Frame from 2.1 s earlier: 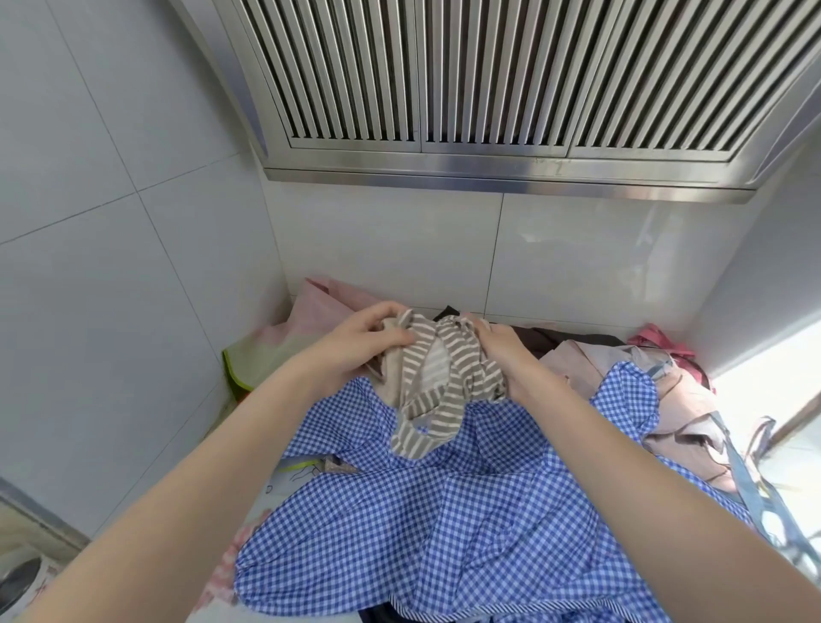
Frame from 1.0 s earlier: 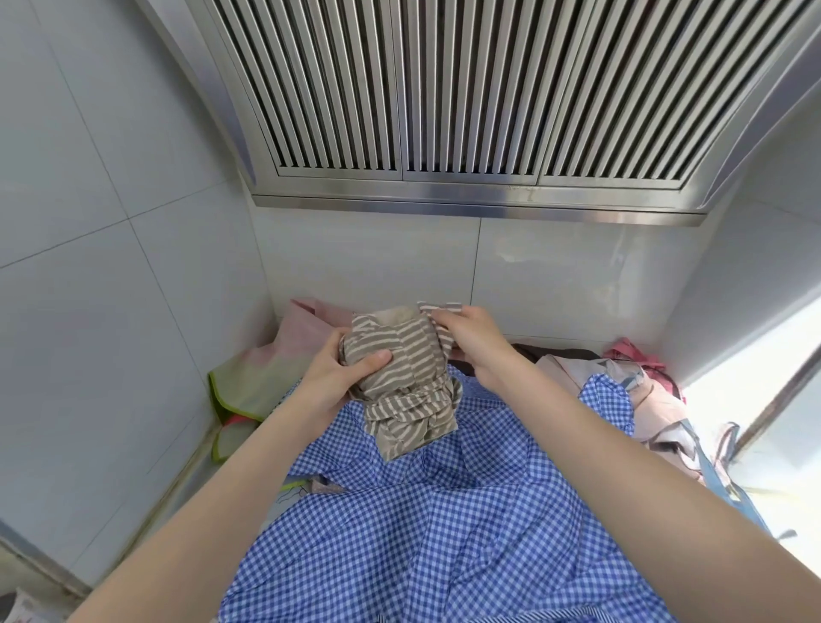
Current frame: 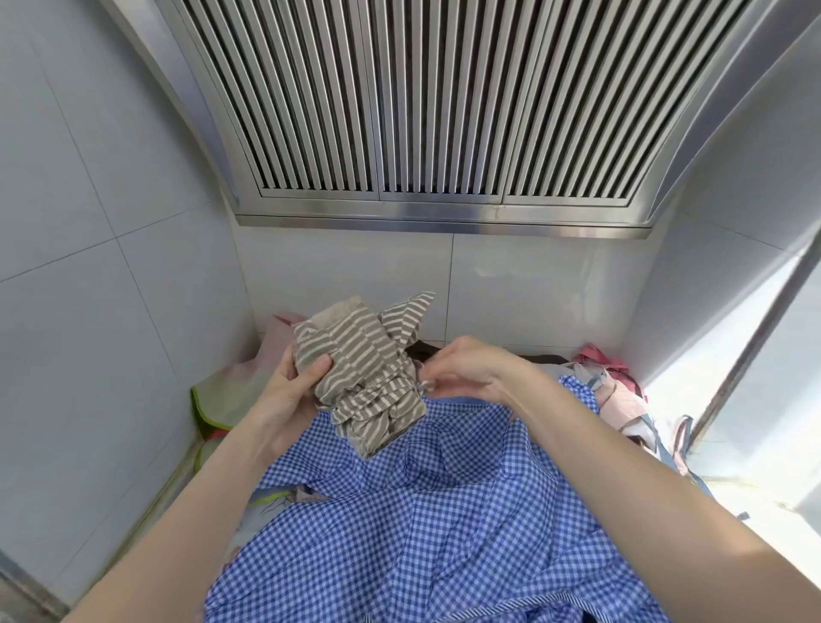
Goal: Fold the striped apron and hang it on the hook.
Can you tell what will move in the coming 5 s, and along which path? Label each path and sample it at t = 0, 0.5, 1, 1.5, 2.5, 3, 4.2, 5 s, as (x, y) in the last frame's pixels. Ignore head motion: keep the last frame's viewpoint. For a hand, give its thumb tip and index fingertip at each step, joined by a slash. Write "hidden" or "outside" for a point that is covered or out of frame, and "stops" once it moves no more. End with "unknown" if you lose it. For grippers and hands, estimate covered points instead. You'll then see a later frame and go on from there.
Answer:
brown and white striped apron: (362, 374) (392, 348) (425, 361) (432, 364) (779, 380) outside outside outside
left hand: (331, 368)/(331, 329) (354, 359)/(355, 323) (374, 314)/(352, 267) (386, 317)/(388, 336) (772, 405)/(773, 320) outside outside outside
right hand: (417, 380)/(414, 380) (440, 281)/(448, 281) (439, 368)/(424, 331) (448, 359)/(444, 314) (816, 321)/(811, 298) outside outside outside

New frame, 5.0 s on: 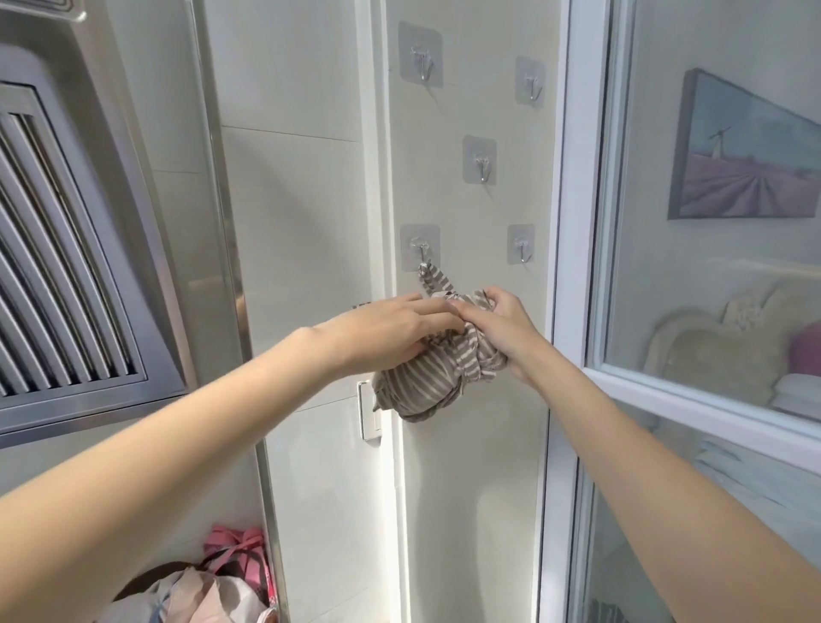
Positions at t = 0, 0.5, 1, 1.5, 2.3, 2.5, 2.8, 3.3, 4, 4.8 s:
brown and white striped apron: (439, 364) (451, 351) (452, 348) (439, 361) (446, 350) (445, 351) (439, 355) (453, 359) (451, 363) (534, 329)
left hand: (421, 334)/(461, 323) (436, 385)/(420, 365) (436, 378)/(445, 363) (406, 321)/(424, 338) (415, 361)/(431, 363) (410, 306)/(434, 348) (445, 335)/(413, 327) (437, 335)/(404, 349) (438, 384)/(414, 341) (523, 335)/(501, 297)
right hand: (444, 299)/(464, 303) (441, 308)/(454, 307) (455, 303)/(463, 306) (471, 307)/(473, 316) (486, 294)/(491, 304) (484, 297)/(489, 313) (473, 310)/(470, 330) (479, 300)/(470, 324) (432, 283)/(439, 271) (542, 246)/(546, 234)

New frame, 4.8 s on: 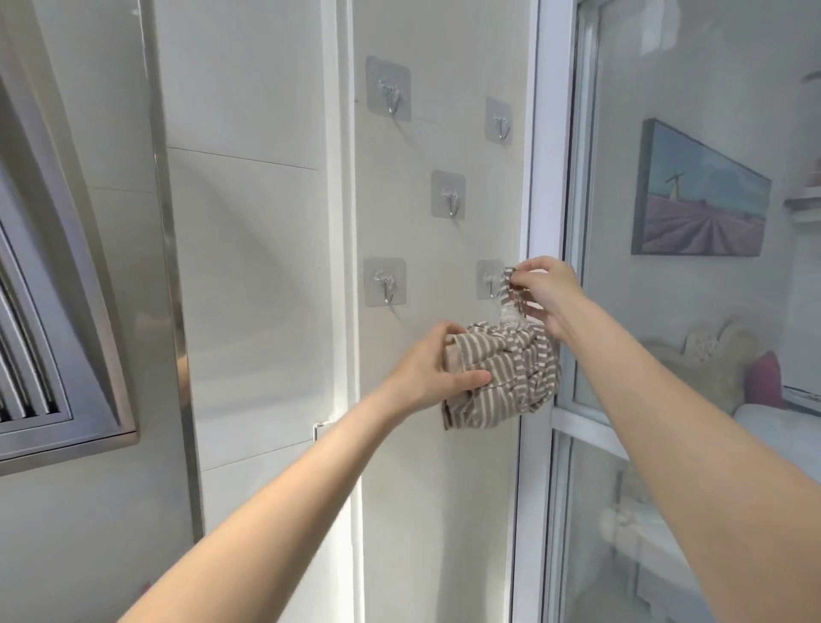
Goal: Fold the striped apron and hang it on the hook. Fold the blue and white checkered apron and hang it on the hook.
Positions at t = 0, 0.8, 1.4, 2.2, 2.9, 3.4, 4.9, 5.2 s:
brown and white striped apron: (502, 370) (503, 388) (505, 390) hidden hidden hidden hidden hidden
left hand: (490, 377)/(469, 335) (491, 398)/(467, 366) (467, 399)/(453, 364) outside unknown
right hand: (511, 282)/(514, 271) (502, 320)/(502, 320) (528, 318)/(512, 321) outside unknown

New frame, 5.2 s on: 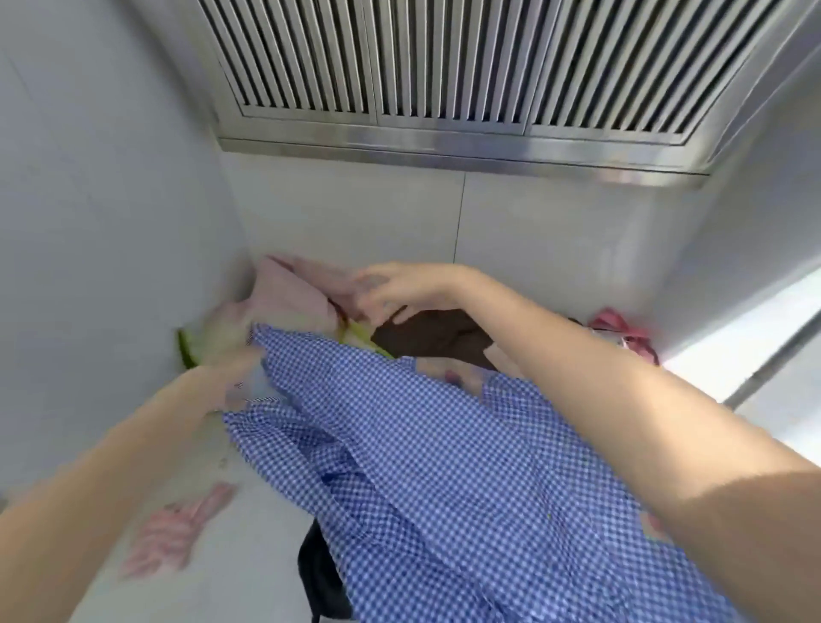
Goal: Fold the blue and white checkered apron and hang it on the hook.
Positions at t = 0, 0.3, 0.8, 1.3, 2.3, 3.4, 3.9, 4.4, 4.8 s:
blue and white checkered apron: (449, 488) (488, 499) (479, 503) (458, 443) (475, 415) (476, 449) (462, 433) (436, 446) (445, 427)
left hand: (297, 341)/(288, 342) (429, 413)/(447, 368) (459, 431)/(453, 430) (412, 260)/(417, 263) (488, 328)/(486, 323) (431, 346)/(448, 319) unknown
right hand: (358, 312)/(346, 295) (521, 431)/(545, 427) (556, 503)/(569, 490) (511, 394)/(516, 359) (581, 333)/(573, 322) (562, 368)/(564, 335) (512, 331)/(513, 334) (538, 381)/(546, 371) (551, 362)/(564, 350)

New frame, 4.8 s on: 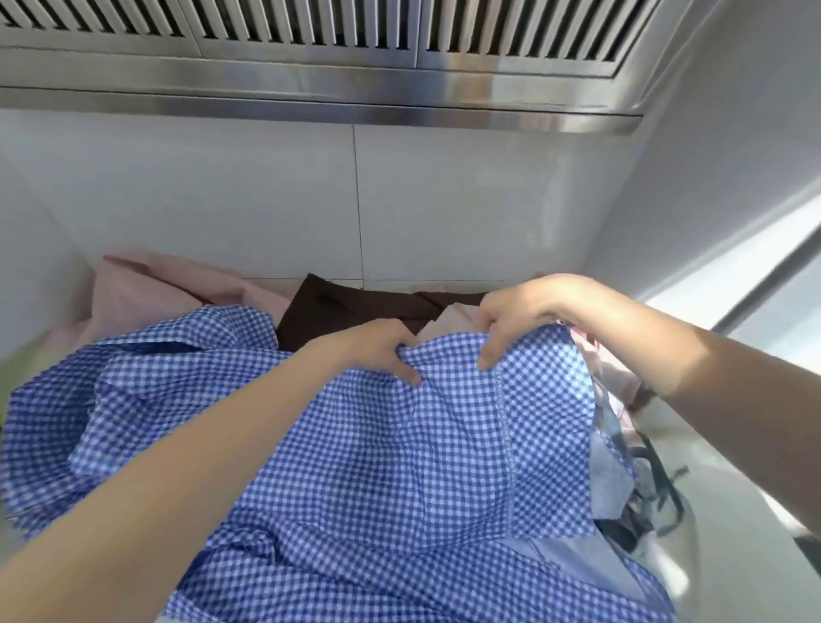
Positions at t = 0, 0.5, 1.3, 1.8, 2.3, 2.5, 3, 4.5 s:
blue and white checkered apron: (359, 469) (363, 425) (369, 447) (351, 452) (303, 456) (304, 447) (309, 442) (311, 435)
left hand: (421, 382)/(414, 376) (361, 330)/(352, 320) (261, 452)/(284, 389) (142, 464)/(175, 428) (159, 336)/(139, 352) (177, 329)/(164, 353) (181, 342)/(207, 318) (104, 424)/(127, 374)
right hand: (480, 367)/(494, 352) (564, 240)/(558, 223) (463, 421)/(450, 353) (463, 392)/(458, 380) (266, 339)/(273, 332) (279, 390)/(296, 380) (307, 328)/(314, 326) (360, 427)/(368, 352)

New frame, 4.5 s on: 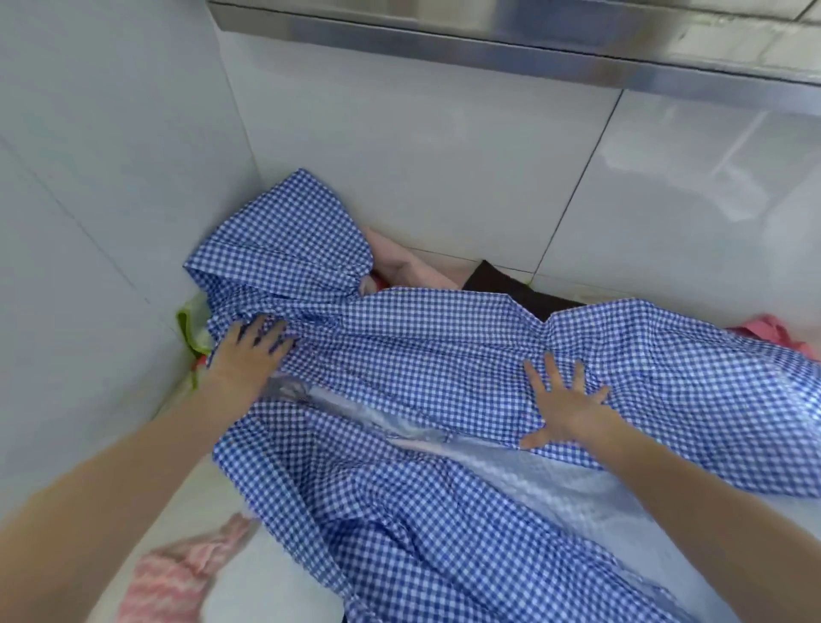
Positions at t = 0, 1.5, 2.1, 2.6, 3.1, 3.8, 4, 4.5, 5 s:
blue and white checkered apron: (462, 437) (458, 502) (463, 501) (476, 464) (454, 455) (513, 477) (533, 478) (526, 541) (533, 535)
left hand: (272, 372)/(295, 326) (334, 485)/(330, 436) (447, 470)/(418, 482) (445, 472)/(452, 439) outside/(517, 528) (378, 452)/(356, 494) unknown
right hand: (515, 442)/(530, 359) (577, 488)/(589, 483) (571, 582)/(572, 540) (705, 416)/(693, 391) (685, 589)/(667, 569) (806, 566)/(775, 525) outside outside outside

